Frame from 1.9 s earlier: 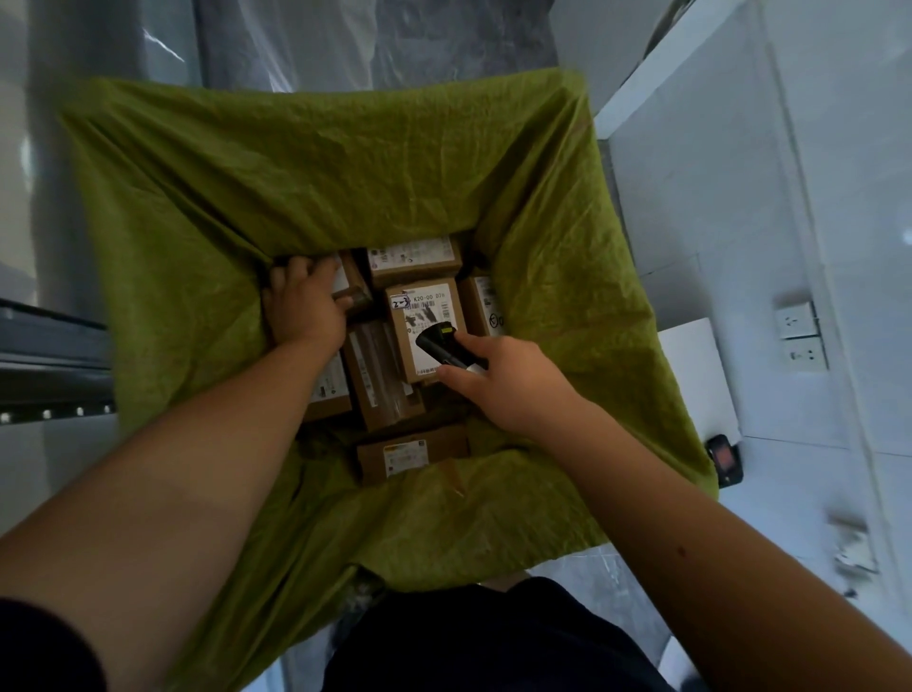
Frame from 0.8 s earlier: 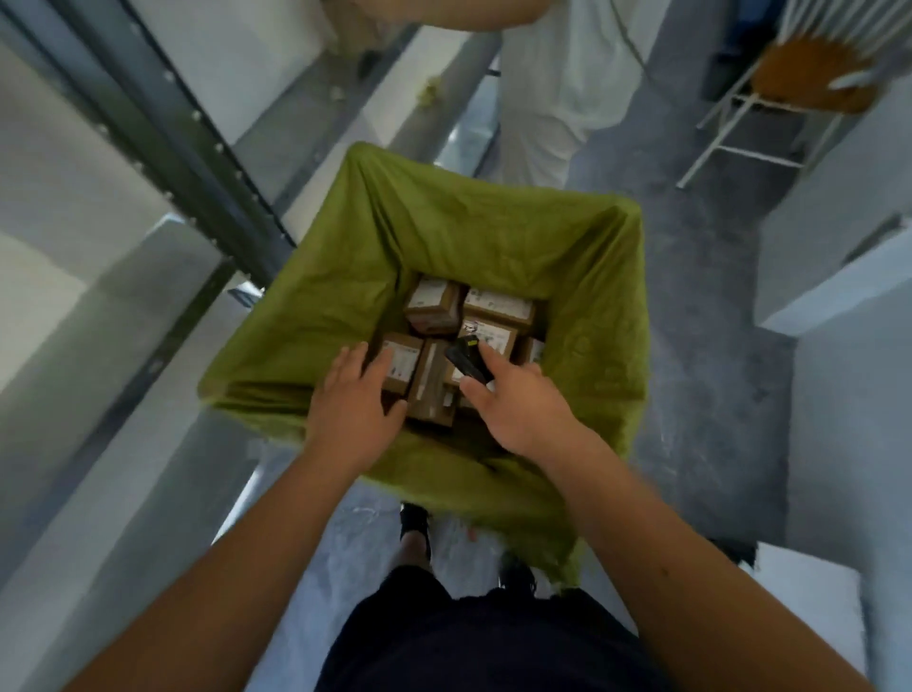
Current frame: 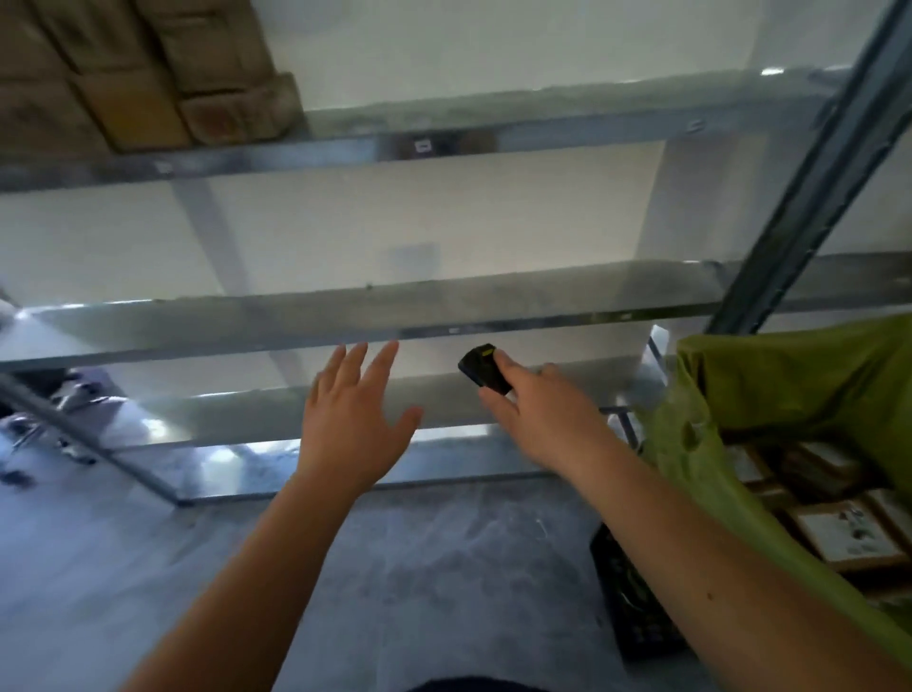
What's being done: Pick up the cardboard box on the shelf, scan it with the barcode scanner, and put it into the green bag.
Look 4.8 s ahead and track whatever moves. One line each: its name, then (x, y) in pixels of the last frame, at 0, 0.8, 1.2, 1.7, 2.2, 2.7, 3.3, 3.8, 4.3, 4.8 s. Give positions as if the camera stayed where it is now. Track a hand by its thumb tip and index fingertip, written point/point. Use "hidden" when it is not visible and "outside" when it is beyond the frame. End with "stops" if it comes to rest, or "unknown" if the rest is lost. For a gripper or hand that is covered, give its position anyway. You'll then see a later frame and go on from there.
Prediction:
black barcode scanner: (486, 368) (240, 160) outside outside outside outside (150, 131) (143, 296) (180, 320) (314, 337)
cardboard box with white shipping label: hidden outside outside outside outside outside (80, 151) (87, 274) (108, 288) (228, 316)
left hand: (420, 401)/(387, 334) (193, 209)/(144, 131) (183, 23)/outside outside outside outside (106, 189)/(15, 107) (122, 309)/(32, 233) (143, 324)/(63, 250) (236, 355)/(198, 273)
right hand: (482, 385)/(497, 343) (229, 172)/(248, 142) (218, 9)/outside outside outside outside (141, 139)/(140, 107) (135, 304)/(145, 281) (169, 326)/(189, 301) (304, 344)/(320, 325)

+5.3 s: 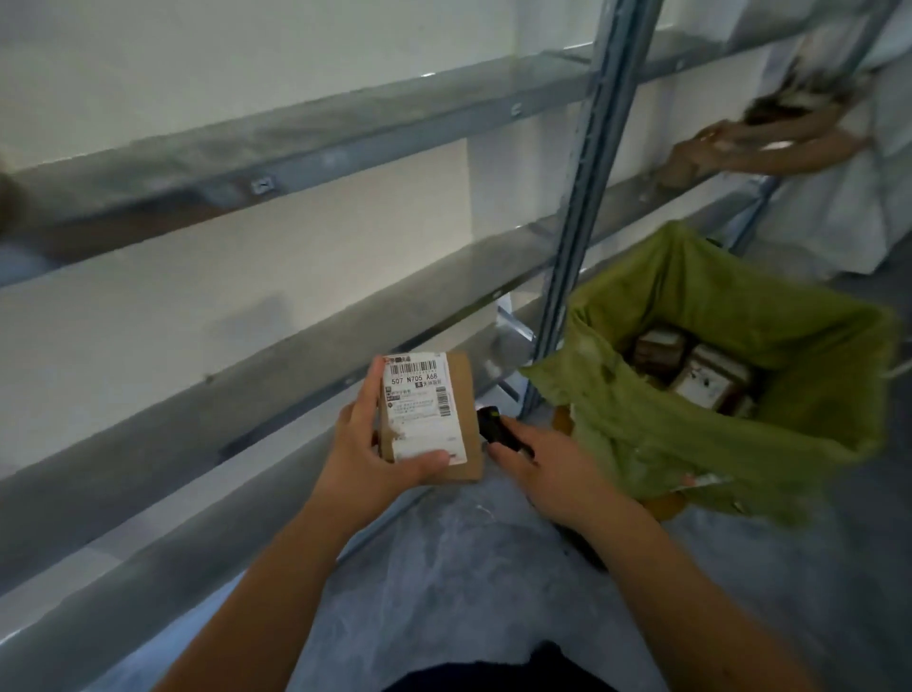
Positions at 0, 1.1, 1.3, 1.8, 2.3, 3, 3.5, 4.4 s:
black barcode scanner: (499, 431) (756, 341) (744, 348) (730, 365) (725, 363) (732, 349) (657, 339) (226, 543)
cardboard box with white shipping label: (429, 415) (670, 326) (661, 353) (657, 374) (662, 367) (684, 358) (684, 358) hidden
left hand: (451, 463)/(379, 357) (678, 324)/(656, 291) (666, 351)/(647, 324) (653, 374)/(644, 354) (654, 374)/(651, 348) (686, 351)/(669, 313) (633, 361)/(595, 314) outside
right hand: (491, 441)/(497, 410) (747, 334)/(769, 342) (733, 340)/(757, 353) (722, 355)/(739, 374) (712, 351)/(735, 373) (730, 352)/(742, 341) (663, 348)/(654, 320) (229, 603)/(188, 477)

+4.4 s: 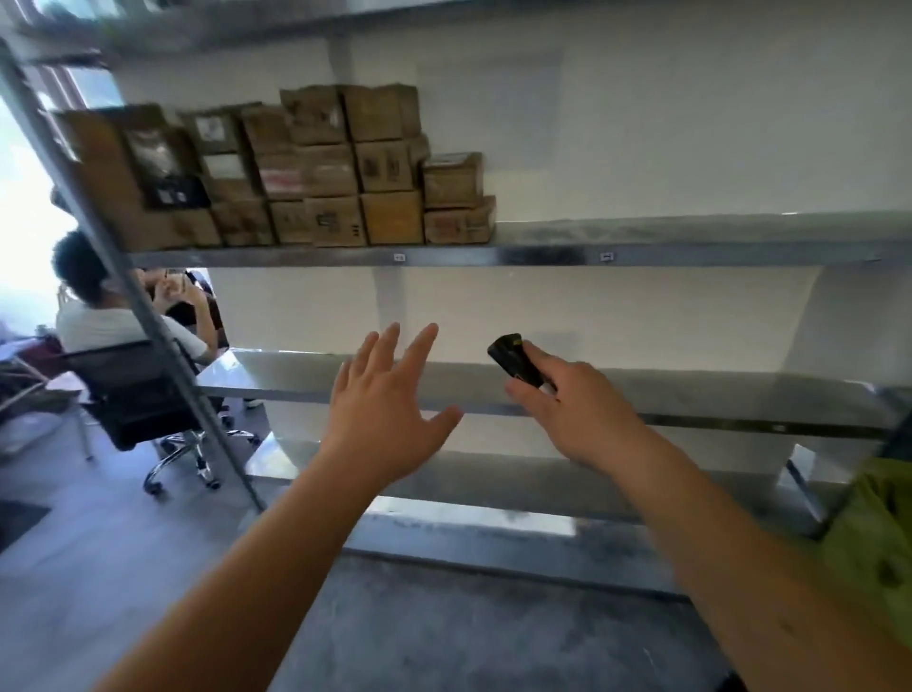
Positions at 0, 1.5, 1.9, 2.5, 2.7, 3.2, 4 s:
black barcode scanner: (517, 361) (510, 170) (520, 176) (530, 167) (538, 167) (542, 172) (545, 208)
cardboard box marked 7786: (452, 180) (458, 163) (468, 169) (480, 152) (485, 144) (483, 141) (489, 147)
left hand: (462, 400)/(427, 316) (482, 169)/(473, 154) (476, 148)/(464, 134) (488, 163)/(454, 119) (502, 165)/(463, 107) (502, 178)/(469, 104) (504, 187)/(480, 112)
right hand: (510, 374)/(518, 335) (504, 175)/(510, 167) (512, 181)/(521, 168) (523, 174)/(531, 162) (531, 174)/(538, 163) (537, 173)/(536, 170) (541, 209)/(544, 197)

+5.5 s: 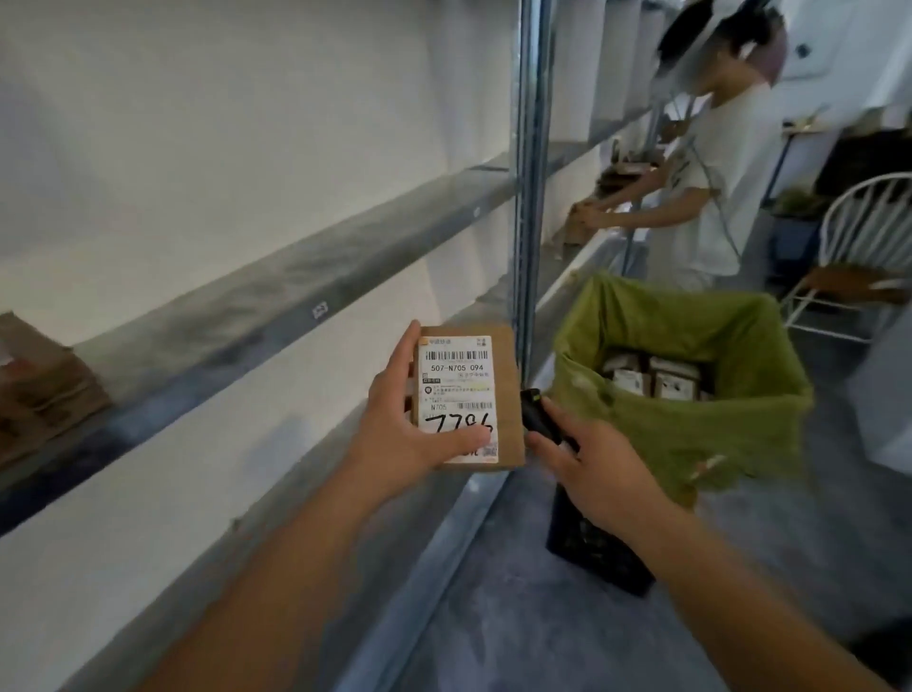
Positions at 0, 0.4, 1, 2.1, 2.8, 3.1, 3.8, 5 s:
black barcode scanner: (540, 415) (696, 509) (724, 395) (678, 348) (682, 353) (679, 357) (672, 368) (697, 344)
cardboard box marked 7786: (465, 397) (630, 466) (670, 368) (623, 362) (627, 367) (615, 375) (608, 372) (611, 380)
left hand: (492, 438)/(421, 320) (648, 498)/(588, 395) (693, 381)/(629, 330) (630, 376)/(610, 338) (635, 379)/(611, 348) (611, 378)/(607, 354) (606, 398)/(623, 378) (667, 356)/(641, 329)
right hand: (532, 432)/(541, 396) (689, 518)/(707, 490) (724, 395)/(732, 384) (670, 344)/(685, 350) (678, 347)/(688, 354) (675, 350)/(683, 359) (668, 362)/(680, 370) (700, 345)/(699, 339)

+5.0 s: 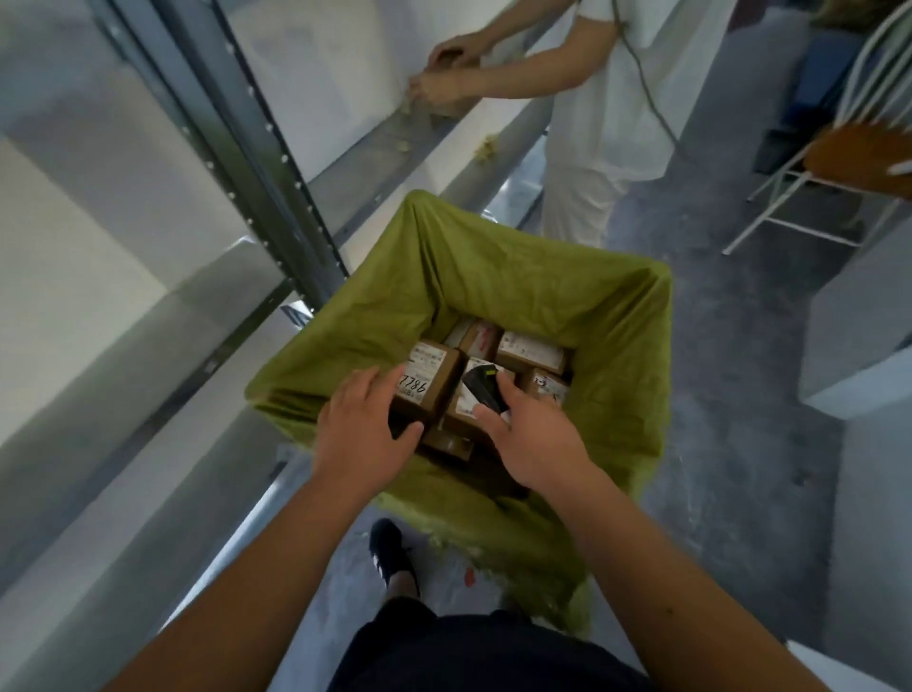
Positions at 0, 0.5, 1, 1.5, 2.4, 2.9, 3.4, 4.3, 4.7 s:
black barcode scanner: (487, 387) (327, 463) outside hidden hidden hidden hidden hidden hidden
left hand: (420, 419)/(394, 361) (254, 554)/(156, 500) outside unknown
right hand: (478, 401)/(503, 368) (324, 492)/(335, 425) outside unknown

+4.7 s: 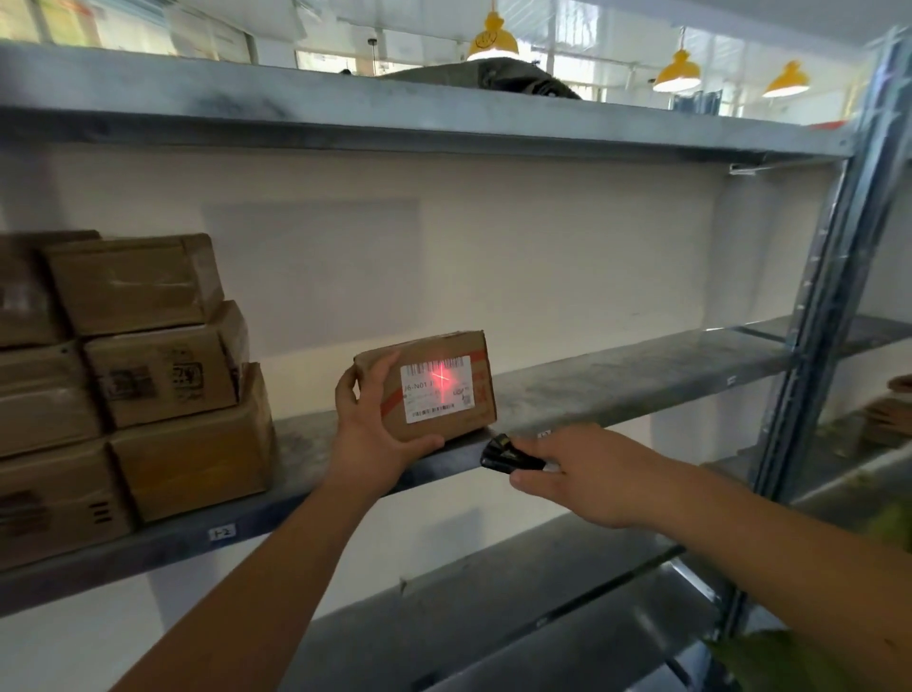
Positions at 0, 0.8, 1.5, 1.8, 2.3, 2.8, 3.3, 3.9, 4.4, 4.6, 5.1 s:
black barcode scanner: (512, 457) (581, 526) (743, 549) outside outside outside outside outside outside outside outside
cardboard box with red stripe: (428, 388) (431, 390) (613, 463) (775, 521) outside outside outside outside outside outside outside
left hand: (443, 439)/(395, 350) (443, 448)/(403, 357) (625, 531)/(568, 409) (795, 586)/(735, 463) outside outside outside outside outside outside outside
right hand: (509, 470)/(500, 442) (583, 550)/(575, 493) (745, 578)/(734, 515) outside outside outside outside outside outside outside outside

